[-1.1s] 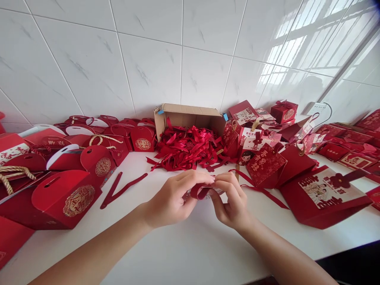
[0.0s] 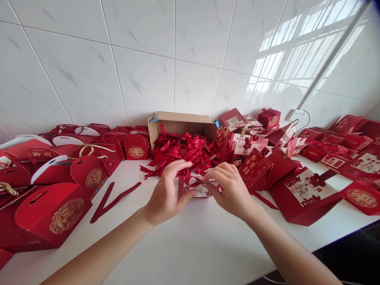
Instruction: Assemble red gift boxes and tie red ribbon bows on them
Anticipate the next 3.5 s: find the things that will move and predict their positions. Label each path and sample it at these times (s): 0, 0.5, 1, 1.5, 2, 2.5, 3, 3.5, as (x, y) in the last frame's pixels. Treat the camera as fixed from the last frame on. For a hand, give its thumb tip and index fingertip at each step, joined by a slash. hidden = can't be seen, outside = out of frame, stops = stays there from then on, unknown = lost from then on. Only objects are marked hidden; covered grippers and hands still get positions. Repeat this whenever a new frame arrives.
red gift bag with white illustrated panel: (197, 187) (253, 141) (265, 116) stops
small red gift box with gold emblem: (45, 218) (45, 218) (45, 218) (45, 218) (111, 215) (143, 214) (178, 181) (170, 194)
red satin ribbon: (256, 196) (256, 196) (256, 196) (256, 196) (256, 196) (256, 196) (256, 196) (236, 171)
left hand: (190, 186)/(186, 169) (180, 186)/(184, 174) (180, 188)/(184, 175) (150, 193)/(154, 175) unknown
right hand: (206, 181)/(206, 182) (264, 121)/(268, 124) (251, 125)/(251, 124) (194, 194)/(189, 181) (195, 194)/(191, 184) (195, 194)/(190, 186) (208, 191)/(204, 184) (223, 154)/(224, 158)

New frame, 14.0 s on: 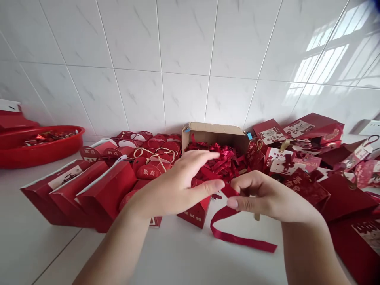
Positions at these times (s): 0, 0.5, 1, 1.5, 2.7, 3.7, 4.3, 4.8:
small red gift box with gold emblem: (195, 207) (195, 207) (194, 203) (193, 203) (192, 202) (209, 206) stops
red satin ribbon: (216, 222) (210, 216) (216, 219) (216, 219) (207, 216) (227, 204) stops
left hand: (221, 183)/(218, 163) (212, 179)/(205, 189) (197, 183)/(198, 186) (196, 190)/(199, 189) (201, 166)/(200, 174) (194, 193)/(194, 187) stops
right hand: (227, 209)/(248, 212) (215, 196)/(216, 199) (222, 194)/(232, 205) (218, 193)/(227, 204) (204, 176)/(203, 176) (218, 179)/(221, 185) (211, 184)/(216, 190) (211, 182)/(214, 189)

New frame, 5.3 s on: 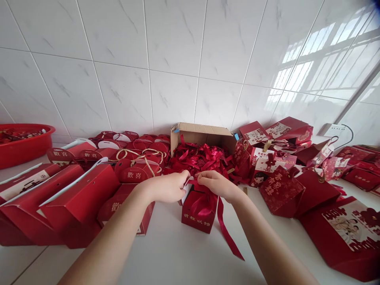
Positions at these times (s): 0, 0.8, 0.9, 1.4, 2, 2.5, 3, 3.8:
small red gift box with gold emblem: (199, 208) (201, 207) (201, 206) (197, 203) (199, 203) (200, 205) (199, 211) (199, 218)
red satin ribbon: (218, 204) (184, 178) (185, 183) (201, 184) (207, 178) (205, 181) (198, 183) (200, 197)
left hand: (186, 193)/(185, 190) (154, 145)/(148, 143) (165, 150)/(161, 146) (194, 183)/(177, 189) (190, 166)/(173, 171) (191, 154)/(186, 153) (195, 152)/(189, 146) (188, 150)/(185, 146)
right hand: (198, 183)/(202, 188) (225, 201)/(225, 195) (225, 203)/(225, 198) (220, 188)/(217, 193) (214, 169)/(205, 163) (213, 159)/(206, 155) (216, 161)/(209, 154) (230, 153)/(229, 148)

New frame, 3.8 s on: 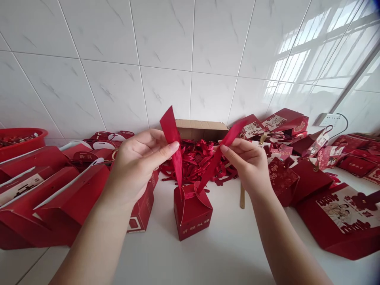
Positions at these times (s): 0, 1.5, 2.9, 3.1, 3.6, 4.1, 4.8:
small red gift box with gold emblem: (192, 212) (196, 230) (197, 231) (197, 230) (198, 223) (194, 222) (193, 222)
red satin ribbon: (193, 192) (203, 200) (210, 206) (210, 206) (207, 199) (204, 198) (195, 203)
left hand: (179, 146)/(176, 143) (174, 142)/(164, 146) (179, 152)/(184, 151) (180, 153)/(185, 152) (173, 144)/(169, 140) (175, 144)/(159, 134) (199, 160)/(192, 147)
right hand: (222, 148)/(221, 142) (232, 146)/(229, 150) (234, 148)/(234, 150) (236, 148)/(234, 148) (237, 145)/(235, 145) (234, 146)/(232, 147) (211, 157)/(207, 158)

